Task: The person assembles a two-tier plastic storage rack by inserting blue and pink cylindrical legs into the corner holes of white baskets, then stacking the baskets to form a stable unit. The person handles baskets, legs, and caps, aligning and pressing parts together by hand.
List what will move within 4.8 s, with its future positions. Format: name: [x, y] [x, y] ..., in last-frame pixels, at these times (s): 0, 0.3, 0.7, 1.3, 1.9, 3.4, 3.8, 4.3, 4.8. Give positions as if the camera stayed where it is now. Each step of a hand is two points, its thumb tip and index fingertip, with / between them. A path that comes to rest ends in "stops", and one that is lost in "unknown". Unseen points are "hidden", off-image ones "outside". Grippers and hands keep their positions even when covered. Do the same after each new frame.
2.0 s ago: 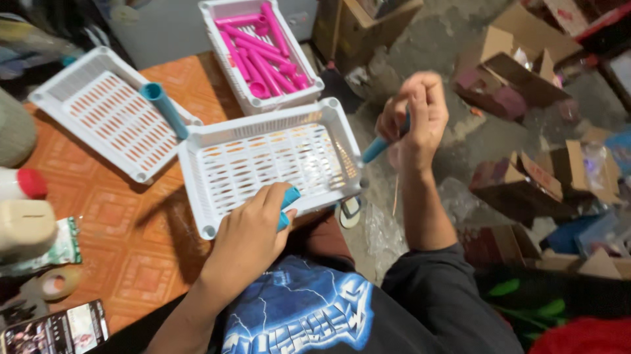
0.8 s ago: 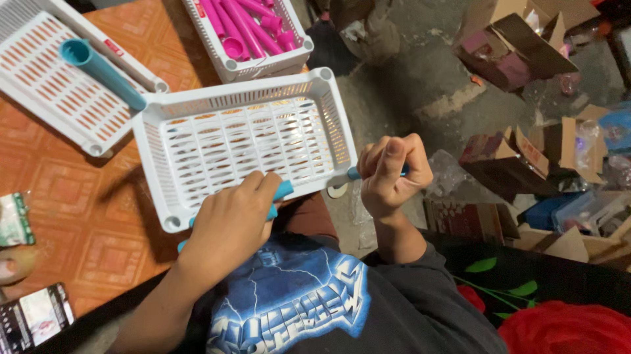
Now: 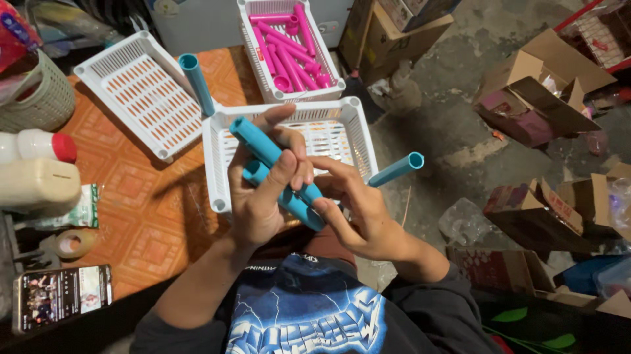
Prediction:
blue tube leg: [276, 160] [388, 105] [412, 84] [388, 80] [393, 84] [380, 82] [387, 87] [384, 89] [384, 80]
blue tube leg: [284, 197] [243, 192] [187, 216] [188, 221] [173, 228] [219, 217] [219, 223] [217, 226] [227, 199]
left hand: [293, 153]/[295, 106] [246, 153]/[243, 112] [172, 182]/[173, 177] [178, 188]/[177, 187] [159, 196]/[155, 190] [242, 197]/[229, 217] [228, 192]/[226, 212] [247, 215]/[229, 231] [209, 213]/[240, 209]
right hand: [313, 201]/[310, 157] [448, 133]/[442, 116] [463, 48]/[444, 46] [430, 40]/[400, 66] [430, 43]/[401, 70] [402, 54]/[381, 78] [386, 53]/[375, 67] [373, 64]/[391, 85] [372, 49]/[381, 73]

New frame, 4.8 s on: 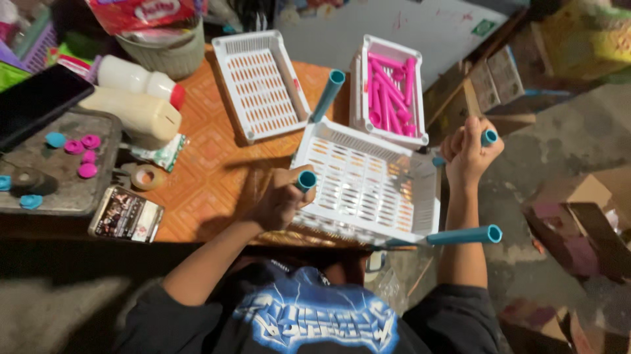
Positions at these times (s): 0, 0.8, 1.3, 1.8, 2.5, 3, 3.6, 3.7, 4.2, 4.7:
blue tube leg: [304, 183] [301, 166] stops
white slotted basket with red label: [261, 86] [275, 28] [421, 30] [517, 68] [501, 74] [493, 76] [489, 78] [488, 79] [445, 123] [418, 131]
left hand: [298, 187]/[309, 196] [270, 64]/[269, 57] outside outside outside/[398, 2] outside/[384, 7] [376, 3]/[381, 12] [372, 11]/[380, 12] [356, 54]/[358, 44] [338, 74]/[338, 68]
right hand: [475, 119]/[472, 142] [552, 173]/[517, 182] [551, 113]/outside [558, 135]/[602, 99] [526, 145]/[559, 115] [520, 145]/[548, 120] [515, 142]/[552, 119] [510, 145]/[543, 118] [482, 162]/[535, 152] [480, 168]/[503, 166]

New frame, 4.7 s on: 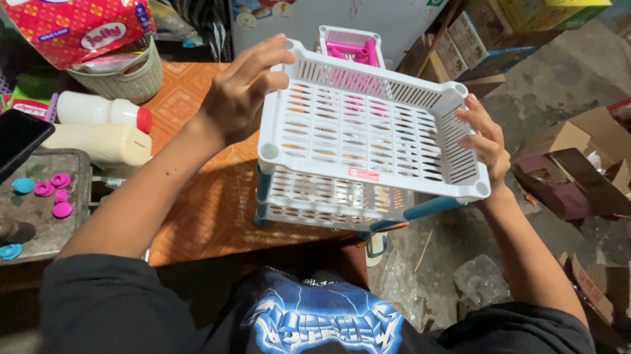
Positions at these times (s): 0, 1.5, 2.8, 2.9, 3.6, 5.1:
white basket rack with blue legs: [330, 197] [330, 197] [279, 207] [253, 186] [232, 64] [236, 97]
blue tube leg: [432, 207] [432, 207] [367, 205] [347, 166] [306, 42] [292, 92]
blue tube leg: [263, 185] [263, 185] [187, 191] [162, 184] [138, 38] [180, 96]
white slotted basket with red label: [370, 123] [369, 142] [285, 120] [250, 101] outside hidden
white basket of pink legs: [351, 51] [351, 51] [351, 51] [351, 51] [341, 68] [346, 168]
left hand: [283, 85]/[279, 79] [255, 200]/[274, 168] [199, 193]/[196, 180] [170, 177]/[169, 168] [150, 51]/[146, 43] [245, 124]/[242, 125]
right hand: [445, 144]/[465, 138] [524, 242]/[493, 220] [460, 181]/[439, 163] [412, 116]/[400, 109] [339, 120]/[346, 108] [395, 194]/[399, 189]

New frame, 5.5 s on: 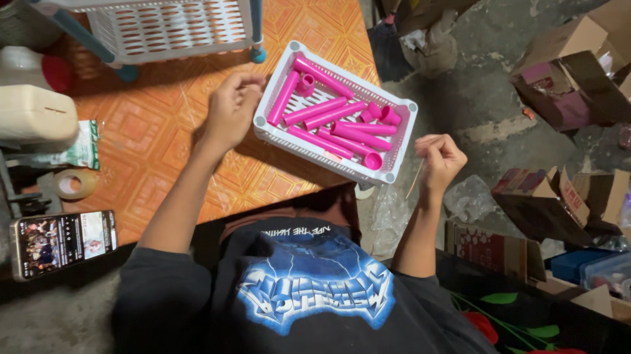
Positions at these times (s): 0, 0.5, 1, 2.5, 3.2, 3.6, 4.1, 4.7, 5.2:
white basket of pink legs: [335, 113] [337, 111] [262, 112] [159, 147] stops
empty white slotted basket: hidden hidden [373, 132] [327, 121] [328, 139] [325, 139] [320, 132] stops
left hand: [256, 87]/[260, 80] [264, 109]/[256, 115] [191, 145]/[188, 135] [166, 215]/[100, 216] [259, 146]/[255, 149] [257, 154]/[257, 159] [257, 149]/[255, 147] [255, 141]/[249, 134] [257, 139]/[251, 140]
right hand: [425, 134]/[423, 148] [411, 127]/[404, 132] [403, 123]/[395, 121] [397, 127]/[401, 133] [404, 125]/[398, 140] [398, 116]/[392, 130] [394, 111]/[383, 119] [386, 110]/[381, 119] [386, 107]/[381, 117]

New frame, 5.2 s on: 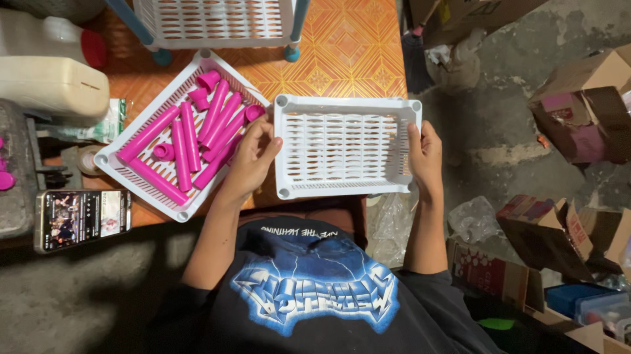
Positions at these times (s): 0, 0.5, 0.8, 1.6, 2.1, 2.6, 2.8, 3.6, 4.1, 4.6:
empty white slotted basket: [346, 147] [404, 91] [440, 34] [366, 25] stops
empty white slotted basket: [344, 149] [333, 130] [337, 127] [376, 128] [354, 133] [342, 139] stops
pink foot cap: [254, 114] [254, 114] [254, 114] [254, 114] [254, 114] [254, 114] [254, 114] [244, 111] [291, 96] [285, 107]
left hand: [280, 140]/[274, 140] [267, 142]/[265, 126] [187, 150]/[218, 164] [336, 172]/[341, 158] [323, 106]/[320, 117] [337, 106]/[336, 105] [320, 164]/[322, 161] [308, 183]/[299, 173] [310, 188]/[316, 161] [311, 188]/[313, 168]
right hand: [410, 124]/[403, 133] [467, 116]/[455, 114] [461, 46]/[449, 46] [450, 63]/[447, 58] [434, 143]/[428, 137] [405, 164]/[411, 156] [410, 131]/[415, 121] [250, 124]/[246, 106] [291, 105]/[291, 93] [286, 115]/[288, 108]

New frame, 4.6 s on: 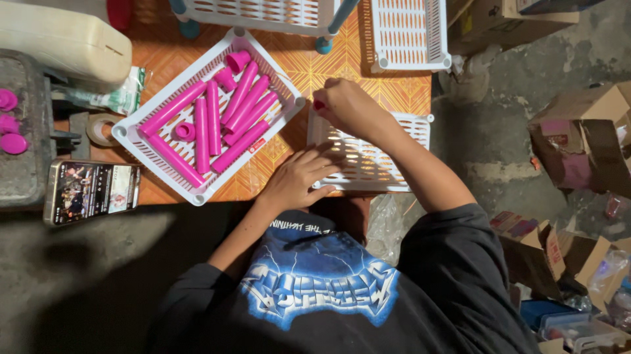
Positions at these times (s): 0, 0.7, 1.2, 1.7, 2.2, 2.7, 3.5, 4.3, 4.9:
empty white slotted basket: [370, 149] [370, 149] [370, 149] [370, 149] [370, 149] [370, 149] [370, 149] [370, 149] [386, 133]
pink foot cap: [320, 103] [337, 91] stops
pink foot cap: [239, 61] [331, 70] [408, 77] [449, 121] [447, 118] [446, 108] stops
pink foot cap: [226, 79] [226, 79] [226, 79] [226, 79] [226, 79] [226, 79] [289, 84] [335, 166] [334, 167]
left hand: [331, 190]/[336, 169] [325, 184]/[313, 180] [336, 182]/[347, 163] [336, 180]/[347, 162] [334, 177]/[346, 158] [331, 170]/[338, 153] [327, 165]/[323, 150] [331, 173]/[329, 136] [334, 174]/[330, 134]
right hand: [319, 111]/[321, 104] [240, 65]/[230, 55] [400, 88]/[413, 75] [440, 126]/[451, 111] [434, 124]/[442, 110] [382, 71]/[375, 79] [286, 98]/[292, 94] [337, 181]/[330, 155] [333, 193]/[325, 158]

